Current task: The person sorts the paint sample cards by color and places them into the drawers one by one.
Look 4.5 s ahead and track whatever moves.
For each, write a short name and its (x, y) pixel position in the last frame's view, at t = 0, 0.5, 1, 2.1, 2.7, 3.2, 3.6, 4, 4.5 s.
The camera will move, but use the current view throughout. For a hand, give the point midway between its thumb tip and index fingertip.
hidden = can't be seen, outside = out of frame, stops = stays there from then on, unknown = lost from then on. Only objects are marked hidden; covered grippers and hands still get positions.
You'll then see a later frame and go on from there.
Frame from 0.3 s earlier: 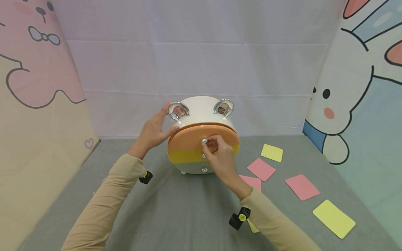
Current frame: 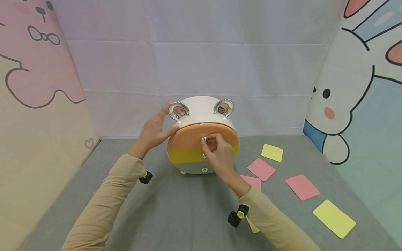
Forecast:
right hand: (204, 141) (203, 140) (203, 139) (204, 157) (204, 156) (205, 157) (205, 160) (205, 165) (206, 172)

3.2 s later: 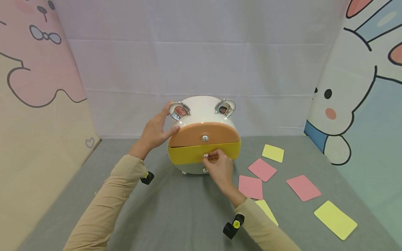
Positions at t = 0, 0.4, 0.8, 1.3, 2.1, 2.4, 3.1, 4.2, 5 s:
yellow drawer with silver knob: (205, 154) (205, 156) (206, 158) (206, 162) (207, 168) stops
right hand: (206, 157) (206, 160) (206, 165) (207, 172) (208, 182) (208, 182) (208, 184) (256, 207) (257, 210)

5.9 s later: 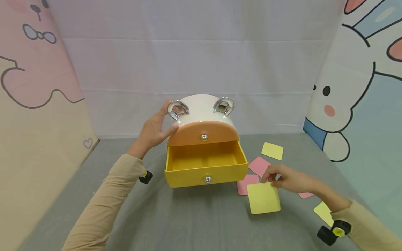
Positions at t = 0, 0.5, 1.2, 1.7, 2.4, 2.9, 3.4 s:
yellow paint sample card: (264, 198) (254, 175) (214, 145) (192, 158) (188, 164) stops
right hand: (265, 185) (257, 163) (223, 136) (199, 149) (194, 159) (197, 157) (216, 150)

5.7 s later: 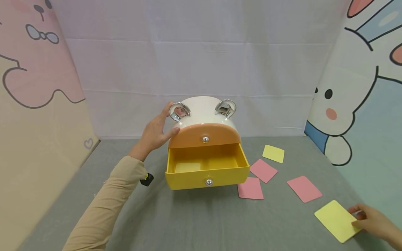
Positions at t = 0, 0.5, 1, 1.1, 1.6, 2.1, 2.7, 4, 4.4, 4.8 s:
yellow paint sample card: hidden hidden (297, 166) (290, 158) (248, 138) (214, 149) (205, 162) (204, 166) stops

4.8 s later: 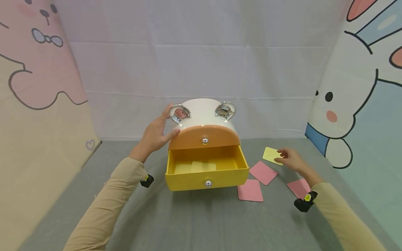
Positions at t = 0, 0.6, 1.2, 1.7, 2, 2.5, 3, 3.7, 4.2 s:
yellow paint sample card: (273, 156) (273, 156) (273, 157) (276, 156) (278, 155) (283, 142) (269, 134) (233, 146) (224, 158)
right hand: (274, 155) (278, 156) (276, 156) (282, 154) (287, 151) (292, 137) (278, 127) (242, 136) (230, 148)

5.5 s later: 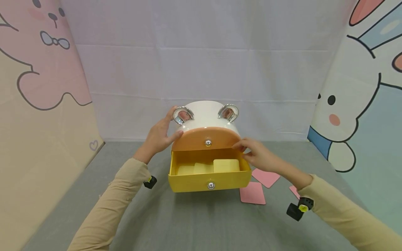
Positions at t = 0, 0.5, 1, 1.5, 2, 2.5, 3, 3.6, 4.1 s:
yellow drawer with silver knob: (210, 172) (210, 172) (210, 172) (210, 173) (210, 172) (209, 166) (208, 161) (208, 158) (207, 158)
right hand: (237, 153) (245, 150) (227, 183) (211, 187) (210, 186) (210, 175) (208, 166) (208, 161) (211, 170)

